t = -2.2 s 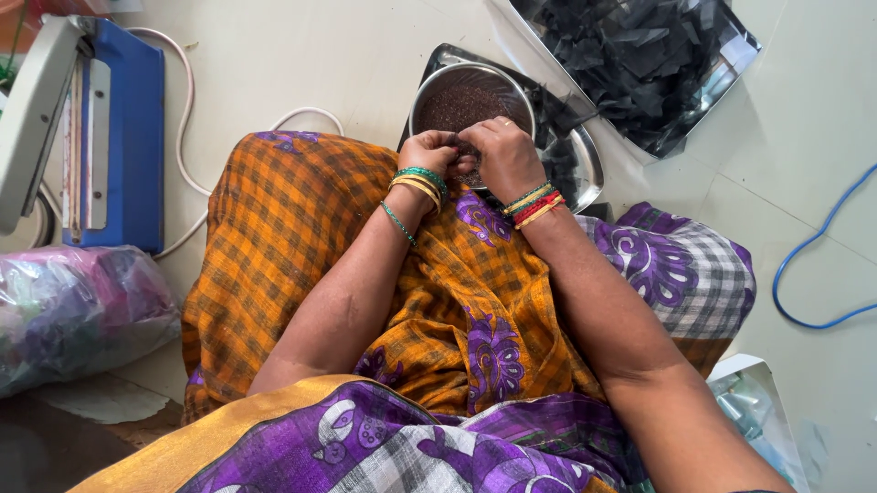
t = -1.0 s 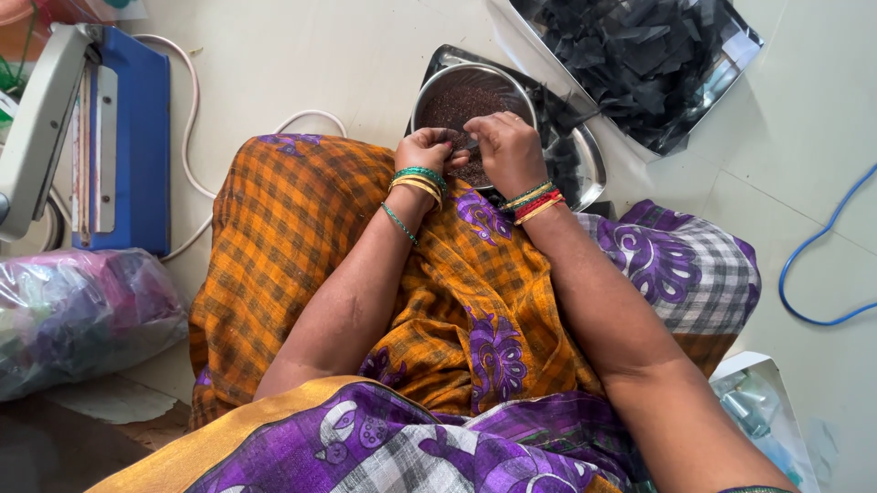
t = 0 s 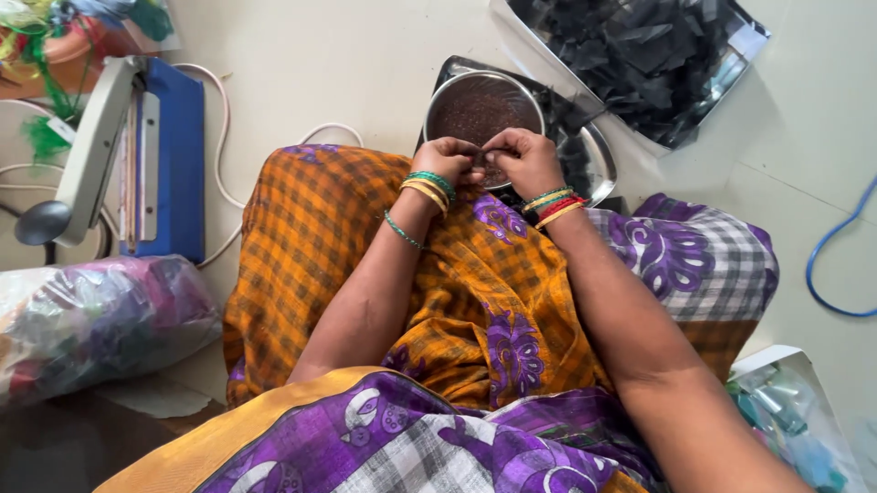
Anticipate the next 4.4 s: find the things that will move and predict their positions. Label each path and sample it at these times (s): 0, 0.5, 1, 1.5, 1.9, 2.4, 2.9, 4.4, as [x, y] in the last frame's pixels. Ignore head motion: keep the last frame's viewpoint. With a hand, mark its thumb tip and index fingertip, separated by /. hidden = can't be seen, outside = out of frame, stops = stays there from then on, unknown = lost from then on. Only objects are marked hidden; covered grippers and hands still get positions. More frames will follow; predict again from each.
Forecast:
small black mesh fabric piece: [482, 152] [477, 151] [482, 150] [486, 159] [485, 158] [491, 166] [492, 168] [483, 150]
left hand: [471, 158]/[478, 151] [474, 153]/[471, 146] [477, 149]/[472, 141] [477, 162]/[444, 137] [467, 152]/[451, 141] [484, 165]/[488, 158] [485, 163]/[483, 158] [478, 148]/[492, 146]
right hand: [494, 155]/[488, 151] [486, 155]/[486, 150] [488, 153]/[478, 140] [486, 159]/[477, 146] [491, 154]/[490, 148] [497, 163]/[496, 158] [495, 175]/[493, 160] [490, 163]/[490, 162]

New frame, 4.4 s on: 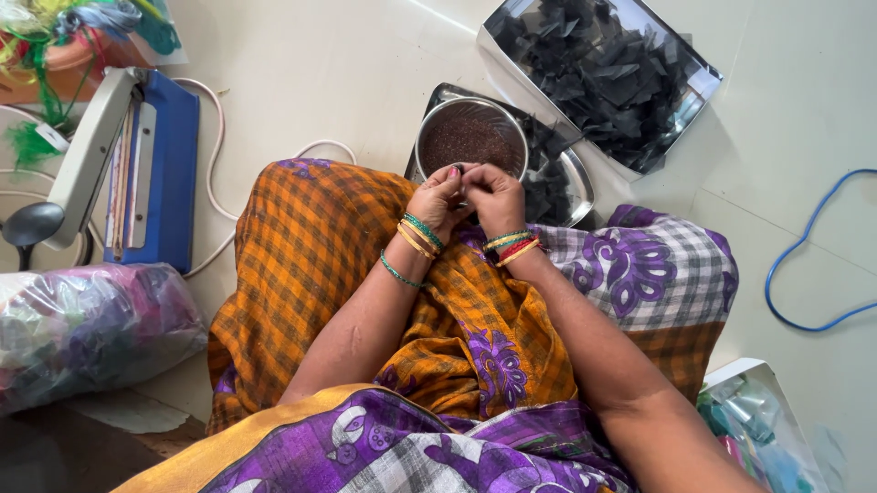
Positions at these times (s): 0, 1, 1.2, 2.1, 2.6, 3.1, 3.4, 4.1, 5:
small black mesh fabric piece: [460, 170] [474, 179] stops
left hand: [456, 168]/[469, 167] [473, 180]/[470, 177] stops
right hand: [467, 182]/[466, 181] [475, 182]/[477, 177] [477, 182]/[477, 178] [486, 182]/[477, 163] [476, 179]/[477, 176] [479, 179]/[480, 182] [483, 164]/[478, 185] [472, 185]/[474, 184] [485, 163]/[483, 194]

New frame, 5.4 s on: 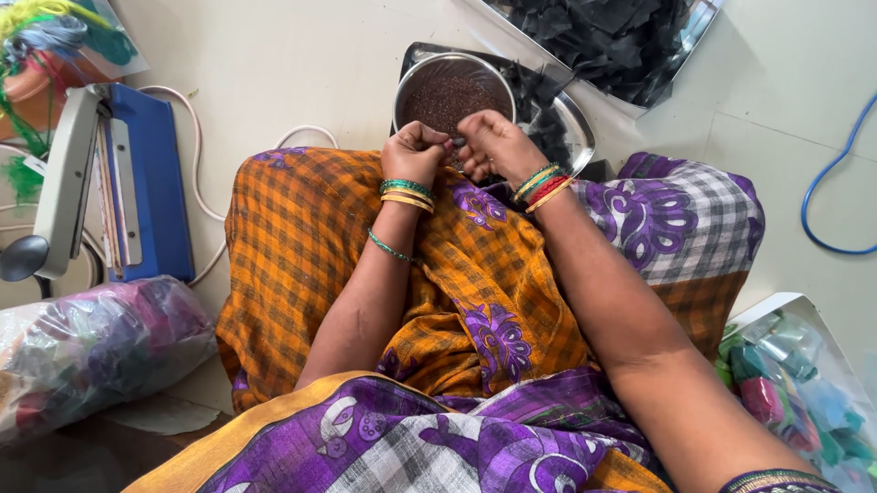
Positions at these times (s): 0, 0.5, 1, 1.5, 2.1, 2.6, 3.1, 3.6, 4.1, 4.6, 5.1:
small black mesh fabric piece: hidden hidden hidden hidden hidden [538, 116] [475, 143] [455, 144] [466, 147] [426, 130] [434, 135]
left hand: [447, 141]/[444, 140] [448, 140]/[449, 141] [420, 62]/[431, 66] [383, 21]/[398, 2] [450, 148]/[453, 133] [463, 133]/[464, 122] [473, 143]/[465, 141] [461, 136]/[456, 133] [460, 140]/[453, 136] [409, 132]/[409, 124] [415, 134]/[413, 127]
right hand: [478, 119]/[466, 139] [458, 126]/[460, 133] [485, 89]/[481, 139] [584, 94]/[584, 88] [564, 83]/[578, 89] [545, 109]/[549, 107] [480, 152]/[488, 132] [536, 115]/[538, 104] [476, 154]/[480, 142] [483, 133]/[475, 131] [457, 164]/[449, 162]

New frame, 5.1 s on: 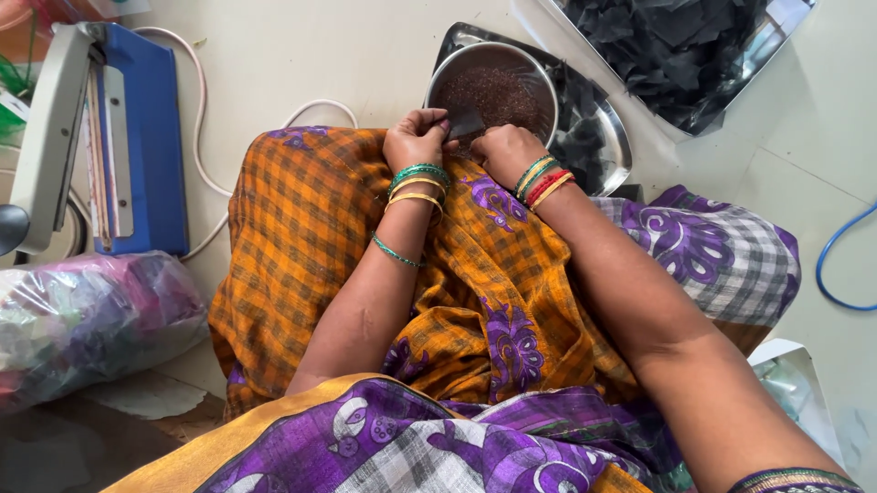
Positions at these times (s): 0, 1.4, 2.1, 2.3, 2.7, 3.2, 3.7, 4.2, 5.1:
left hand: [446, 119]/[445, 112] [447, 122]/[446, 116] [455, 126]/[455, 120] [454, 126]/[454, 121] [456, 126]/[455, 120] [460, 131]/[466, 122] [467, 138]/[464, 128] [465, 139]/[466, 131] [460, 137]/[454, 124]
right hand: [484, 156]/[475, 153] [493, 144]/[489, 146] [479, 117]/[470, 115] [478, 118]/[471, 117] [499, 138]/[482, 104] [481, 134]/[478, 123] [481, 132]/[483, 127] stops

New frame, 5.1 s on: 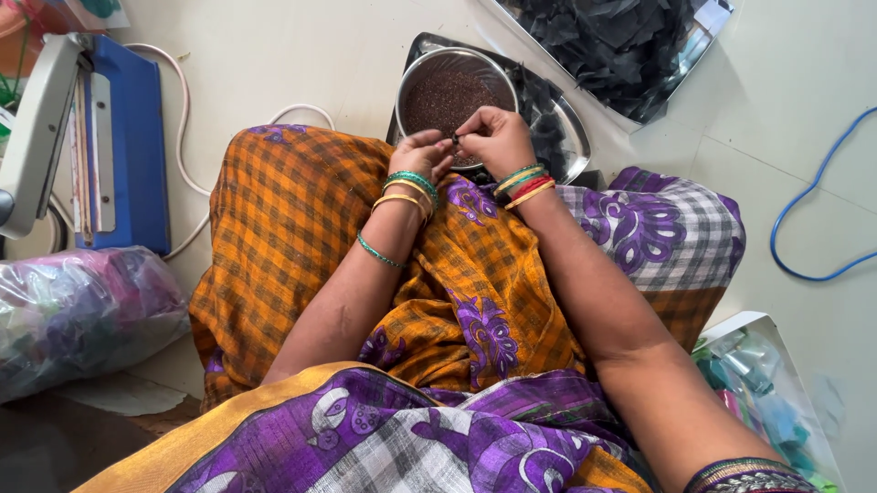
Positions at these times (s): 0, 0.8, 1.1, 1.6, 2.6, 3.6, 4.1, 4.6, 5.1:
left hand: [442, 143]/[436, 131] [453, 138]/[463, 131] [447, 127]/[454, 126] [452, 141]/[450, 140] [469, 152]/[469, 124] [450, 138]/[448, 125] [453, 132]/[448, 129] [442, 126]/[439, 128] [446, 128]/[443, 133]
right hand: [463, 137]/[462, 134] [463, 129]/[468, 120] [456, 129]/[460, 125] [462, 140]/[457, 117] [477, 134]/[476, 127] [471, 131]/[468, 127] [457, 135]/[460, 128] [450, 147]/[450, 116] [451, 141]/[451, 132]

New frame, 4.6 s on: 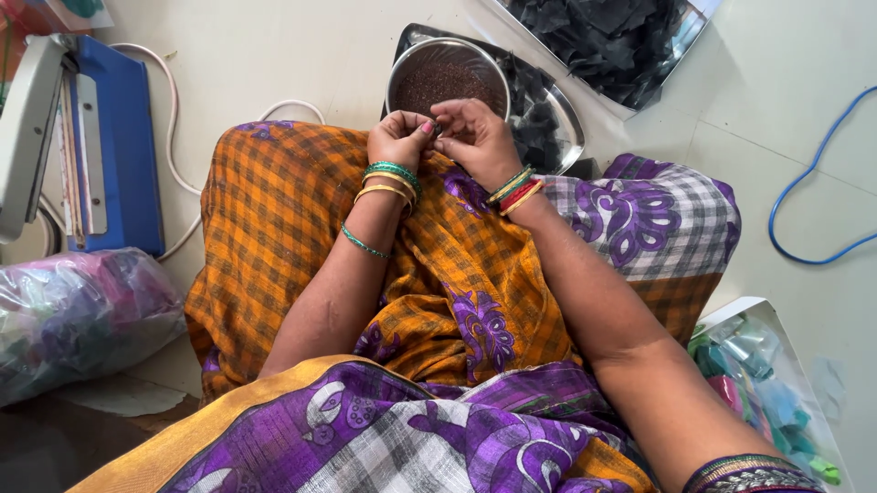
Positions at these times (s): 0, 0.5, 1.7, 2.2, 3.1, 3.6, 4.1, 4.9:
left hand: [431, 120]/[429, 123] [435, 122]/[432, 127] [435, 115]/[430, 128] [438, 111]/[434, 124] [437, 115]/[432, 134] [438, 111]/[429, 128] [441, 105]/[434, 128] [439, 103]/[437, 124]
right hand: [439, 141]/[438, 110] [440, 135]/[439, 126] [442, 122]/[445, 121] [447, 110]/[452, 125] [445, 123]/[450, 127] [459, 111]/[455, 139] [450, 129]/[448, 119] [456, 101]/[444, 126]

